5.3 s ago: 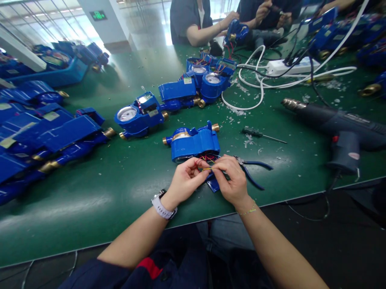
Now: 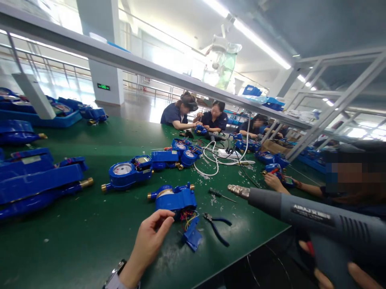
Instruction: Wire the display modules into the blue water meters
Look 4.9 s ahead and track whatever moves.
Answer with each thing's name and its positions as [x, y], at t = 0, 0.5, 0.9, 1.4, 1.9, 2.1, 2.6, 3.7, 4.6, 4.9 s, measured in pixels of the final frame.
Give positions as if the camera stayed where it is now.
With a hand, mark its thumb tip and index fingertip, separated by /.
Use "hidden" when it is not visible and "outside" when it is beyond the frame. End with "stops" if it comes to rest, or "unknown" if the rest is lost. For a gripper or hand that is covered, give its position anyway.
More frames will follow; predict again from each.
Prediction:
dark gray heat gun: hidden [270, 206] [255, 195] [245, 193] stops
left hand: [172, 216]/[174, 216] [185, 226]/[178, 231] [188, 224]/[185, 225] [188, 225]/[188, 227] [189, 231]/[190, 228] [189, 230]/[189, 232] [191, 229]/[188, 233] [190, 229]/[189, 232] [191, 226]/[187, 233] [189, 228]/[188, 229]

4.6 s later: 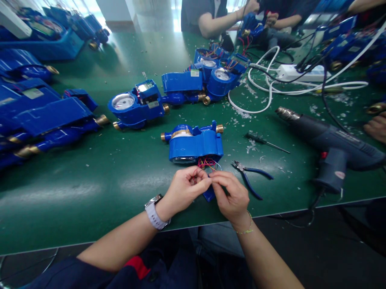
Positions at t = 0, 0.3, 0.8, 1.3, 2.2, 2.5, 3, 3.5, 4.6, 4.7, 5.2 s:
left hand: [211, 179]/[206, 184] [208, 180]/[207, 180] [209, 180]/[208, 185] [208, 182]/[209, 185] [212, 183]/[206, 186] [207, 184]/[206, 186] [207, 184]/[206, 186] [206, 184]/[206, 187] [210, 180]/[210, 184] stops
right hand: [214, 181]/[209, 182] [216, 181]/[212, 182] [216, 182]/[213, 183] [216, 182]/[212, 181] [214, 183]/[208, 183] [214, 183]/[208, 183] [213, 183]/[208, 183] [213, 185]/[207, 183] [218, 182]/[217, 179] [216, 183]/[215, 180] [218, 179]/[214, 180]

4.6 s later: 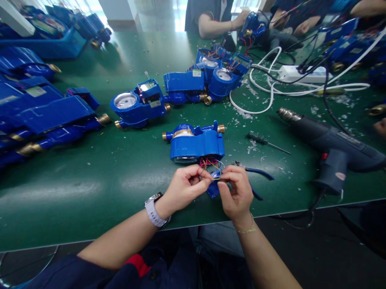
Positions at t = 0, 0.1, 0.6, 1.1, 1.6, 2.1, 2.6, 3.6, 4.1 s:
blue display module with wires: [213, 187] [214, 187] [213, 187] [214, 187] [215, 186] [214, 185] [222, 177] [206, 185] [201, 183]
left hand: [211, 180]/[211, 183] [212, 180]/[213, 182] [211, 178]/[209, 180] [210, 180]/[209, 182] [210, 179]/[208, 181] [202, 171]/[206, 170] [216, 200]/[222, 184] [200, 177]/[196, 172] [200, 181]/[198, 177]
right hand: [219, 181]/[218, 178] [218, 182]/[216, 180] [219, 178]/[216, 180] [218, 179]/[214, 180] [221, 180]/[219, 181] [234, 177]/[230, 181] [207, 188]/[224, 171] [214, 184]/[210, 173] [211, 178]/[208, 173]

